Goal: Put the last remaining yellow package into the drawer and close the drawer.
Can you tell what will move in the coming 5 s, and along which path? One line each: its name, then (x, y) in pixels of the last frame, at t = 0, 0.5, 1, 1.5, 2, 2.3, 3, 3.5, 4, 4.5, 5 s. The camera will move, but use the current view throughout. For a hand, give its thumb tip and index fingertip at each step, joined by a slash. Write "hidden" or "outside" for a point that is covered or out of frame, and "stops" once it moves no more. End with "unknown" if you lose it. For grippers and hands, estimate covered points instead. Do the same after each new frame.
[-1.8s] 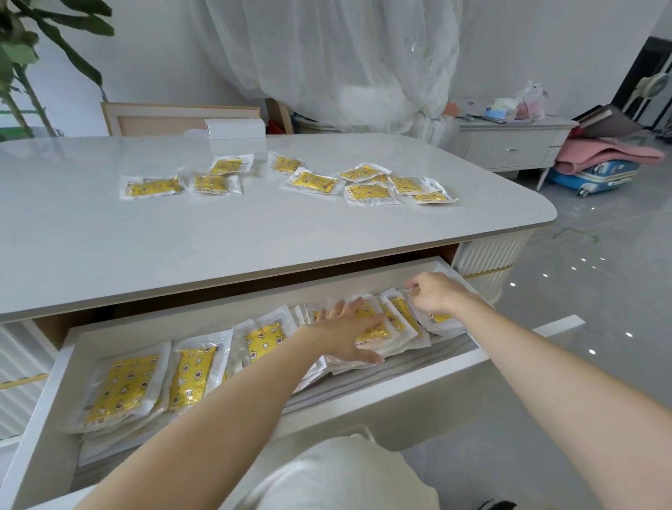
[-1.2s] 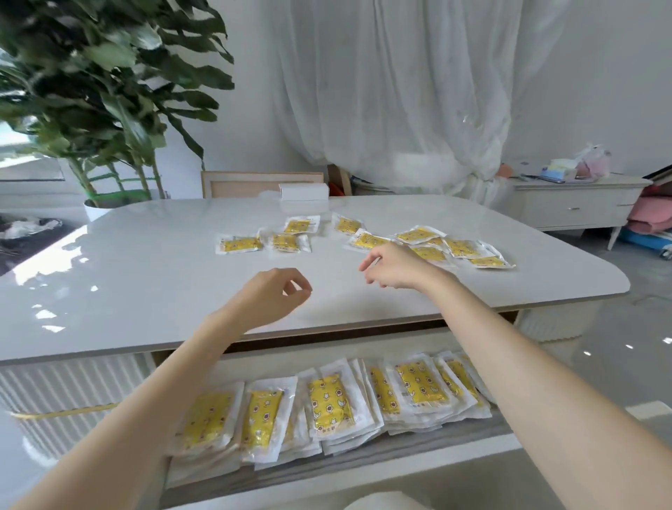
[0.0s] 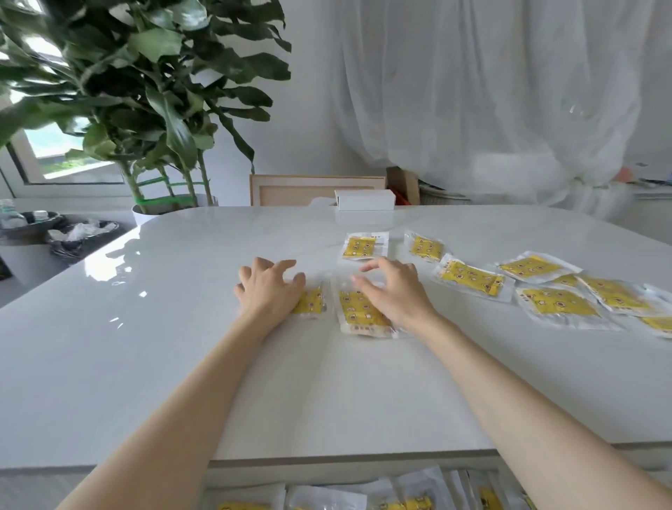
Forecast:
yellow packet in clear wrapper: (306, 301) (304, 310) (300, 272) (314, 272) hidden hidden hidden hidden outside outside hidden
yellow packet in clear wrapper: (363, 309) (398, 313) (340, 274) (341, 276) (322, 260) (322, 261) (319, 311) (313, 382) outside outside outside
yellow packet in clear wrapper: (472, 278) (472, 278) (472, 278) (472, 278) (490, 284) (432, 280) (418, 341) (409, 390) outside outside outside
left hand: (299, 271)/(294, 258) (327, 313)/(307, 297) (307, 241)/(315, 239) (346, 294)/(338, 267) (327, 269)/(317, 252) (327, 271)/(318, 253) (325, 327)/(308, 306) (320, 402)/(298, 359) outside outside outside/(287, 506)
right hand: (352, 274)/(359, 272) (366, 334)/(387, 294) (343, 275)/(351, 254) (351, 253)/(358, 258) (430, 270)/(439, 259) (409, 272)/(413, 277) (398, 356)/(415, 292) (394, 410)/(404, 401) outside outside outside

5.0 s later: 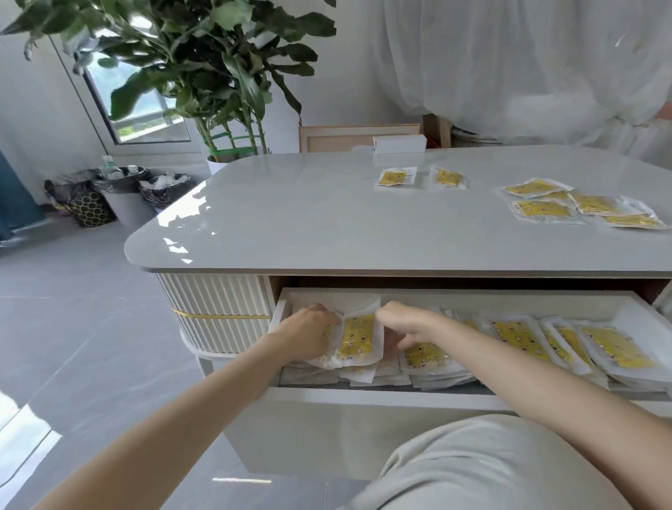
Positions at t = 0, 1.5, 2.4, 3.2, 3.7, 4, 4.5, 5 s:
yellow packet in clear wrapper: (320, 342) (323, 323) stops
yellow packet in clear wrapper: (396, 178) (396, 178) (396, 178) (406, 172) (404, 182) (391, 194) (402, 193) (402, 193)
yellow packet in clear wrapper: (595, 203) (595, 203) (595, 203) (595, 203) (595, 203) (595, 203) (618, 210) (511, 215)
yellow packet in clear wrapper: (448, 178) (448, 178) (448, 178) (448, 178) (438, 184) (442, 201) (450, 205) (433, 204)
yellow packet in clear wrapper: (534, 188) (534, 188) (534, 188) (493, 185) (465, 200) (471, 213) (471, 213) (459, 210)
yellow packet in clear wrapper: (543, 210) (543, 210) (543, 210) (510, 199) (495, 214) (443, 246) stops
yellow packet in clear wrapper: (560, 197) (560, 197) (560, 197) (549, 195) (531, 207) (507, 211) (525, 217) (495, 210)
left hand: (317, 335)/(342, 316) (335, 265)/(347, 262) (454, 203)/(457, 180) (439, 186)/(437, 179) (429, 199)/(434, 193) (422, 198)/(430, 197) (470, 210)/(453, 196) (457, 214)/(435, 203)
right hand: (385, 322)/(376, 333) (390, 261)/(378, 261) (526, 210)/(541, 195) (491, 196)/(506, 189) (473, 208)/(479, 209) (523, 184)/(520, 194) (563, 208)/(590, 205) (490, 216)/(509, 205)

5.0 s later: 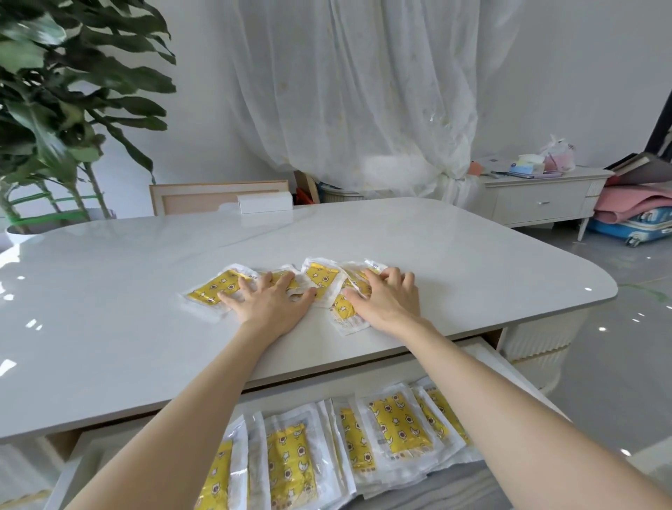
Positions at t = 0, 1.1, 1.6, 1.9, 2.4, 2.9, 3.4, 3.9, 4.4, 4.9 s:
yellow packet in clear wrapper: (218, 288) (173, 317) (171, 315) (171, 316) (203, 301) (231, 301) (201, 276) (187, 302) (184, 293) (191, 309)
yellow packet in clear wrapper: (370, 279) (348, 311) (329, 303) (328, 304) (322, 302) (337, 306) (253, 291) (219, 313) (215, 310) (211, 310)
yellow packet in clear wrapper: (286, 281) (225, 306) (225, 306) (225, 306) (225, 306) (198, 320) (172, 322) (141, 325) stops
yellow packet in clear wrapper: (321, 278) (274, 290) stops
yellow packet in clear wrapper: (352, 279) (270, 293) stops
left hand: (315, 287)/(294, 274) (198, 319)/(156, 296) (185, 314)/(158, 317) (184, 314)/(159, 316) (198, 294)/(190, 301) (278, 298)/(284, 294) (209, 283)/(228, 274) (251, 320)/(251, 312) (225, 309)/(215, 304) (232, 312)/(225, 290)
right hand: (348, 286)/(366, 269) (311, 304)/(367, 278) (304, 288)/(349, 277) (296, 293)/(344, 292) (293, 305)/(327, 293) (300, 305)/(337, 293) (230, 257)/(248, 253) (244, 249)/(257, 278) (246, 282)/(265, 303) (239, 260)/(268, 290)

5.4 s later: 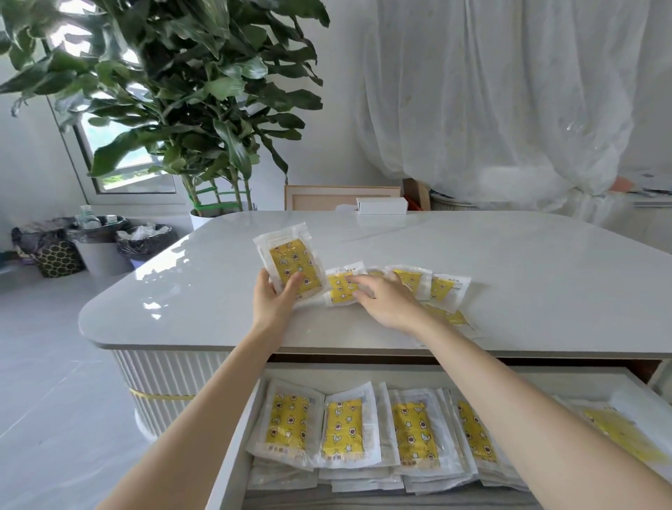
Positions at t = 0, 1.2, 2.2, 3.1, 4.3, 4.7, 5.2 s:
yellow packet in clear wrapper: (289, 266) (309, 266) (364, 414) (325, 430) hidden hidden hidden
yellow packet in clear wrapper: (294, 264) (314, 265) (369, 415) (332, 429) (333, 421) stops
yellow packet in clear wrapper: (344, 285) (378, 309) (501, 437) (426, 421) (409, 427) stops
yellow packet in clear wrapper: (376, 278) (376, 278) (376, 278) (376, 278) (376, 278) (383, 295) (394, 306)
yellow packet in clear wrapper: (447, 318) (447, 318) (447, 318) (447, 318) (428, 317) (440, 306) (451, 323)
left hand: (301, 272)/(292, 268) (320, 273)/(310, 266) (373, 417)/(365, 425) (336, 428)/(346, 395) (377, 317)/(367, 281) (403, 307)/(380, 279) (392, 306)/(380, 280)
right hand: (356, 288)/(345, 278) (364, 299)/(379, 294) (501, 423)/(493, 423) (435, 417)/(432, 412) (419, 326)/(418, 305) (439, 303)/(439, 296) (433, 334)/(429, 301)

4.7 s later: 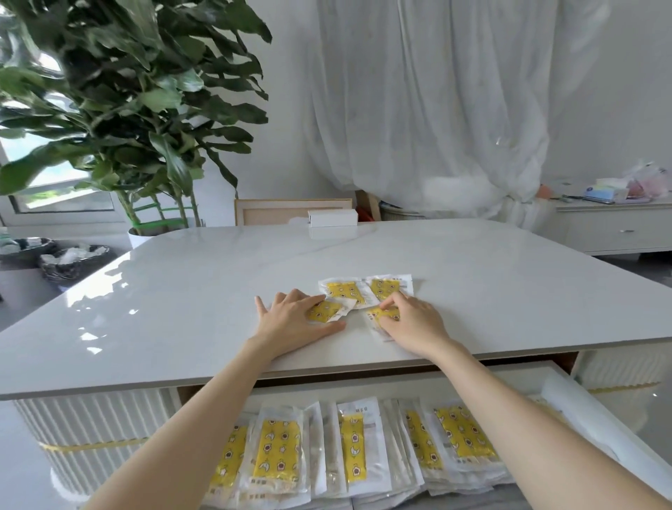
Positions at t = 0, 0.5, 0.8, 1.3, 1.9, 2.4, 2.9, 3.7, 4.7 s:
yellow packet in clear wrapper: (326, 310) (338, 320) (333, 317) (304, 308) (300, 301) (292, 301) (312, 293) (401, 306) (520, 424)
yellow packet in clear wrapper: (384, 317) (394, 334) (396, 335) (356, 315) (331, 307) (322, 302) (325, 290) (403, 291) (505, 409)
yellow packet in clear wrapper: (345, 291) (345, 291) (345, 291) hidden hidden hidden hidden (348, 293) (410, 389)
left hand: (345, 321)/(325, 294) (336, 320)/(325, 294) (337, 326)/(315, 295) (307, 304)/(296, 289) (309, 307)/(310, 297) (305, 305)/(302, 294) (320, 307)/(316, 289) (352, 290)/(328, 268) (405, 380)/(418, 383)
right hand: (382, 314)/(382, 307) (375, 346)/(372, 313) (376, 351)/(404, 299) (359, 323)/(360, 292) (328, 305)/(351, 284) (337, 300)/(341, 291) (334, 295)/(339, 286) (403, 288)/(407, 286) (490, 397)/(489, 400)

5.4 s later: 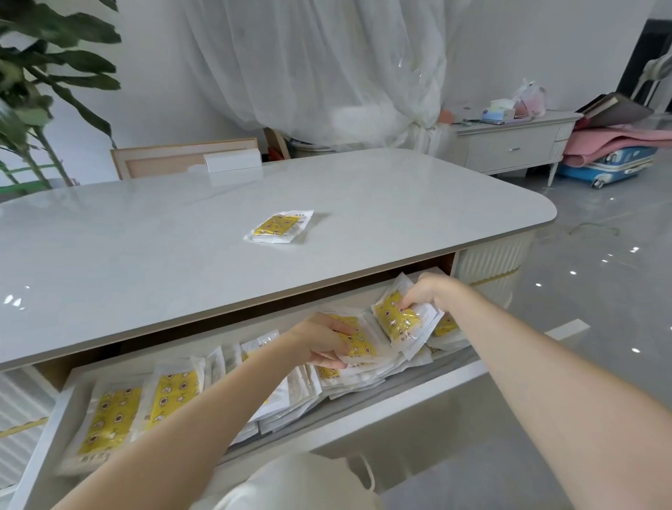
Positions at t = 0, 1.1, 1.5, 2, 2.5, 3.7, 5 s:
yellow packet in clear wrapper: (353, 339) (333, 351) stops
yellow packet in clear wrapper: (279, 226) (279, 226) (279, 226) (274, 222) (234, 267) (377, 346) (392, 351)
left hand: (347, 353)/(356, 335) (331, 327)/(336, 307) (231, 272)/(237, 255) (211, 271)/(216, 257) (182, 271)/(199, 264) (275, 280)/(293, 263) (168, 372)/(182, 338)
right hand: (398, 306)/(421, 286) (358, 324)/(347, 313) (308, 248)/(296, 240) (285, 232)/(285, 230) (249, 264)/(269, 284) (381, 337)/(389, 331) (285, 336)/(284, 338)

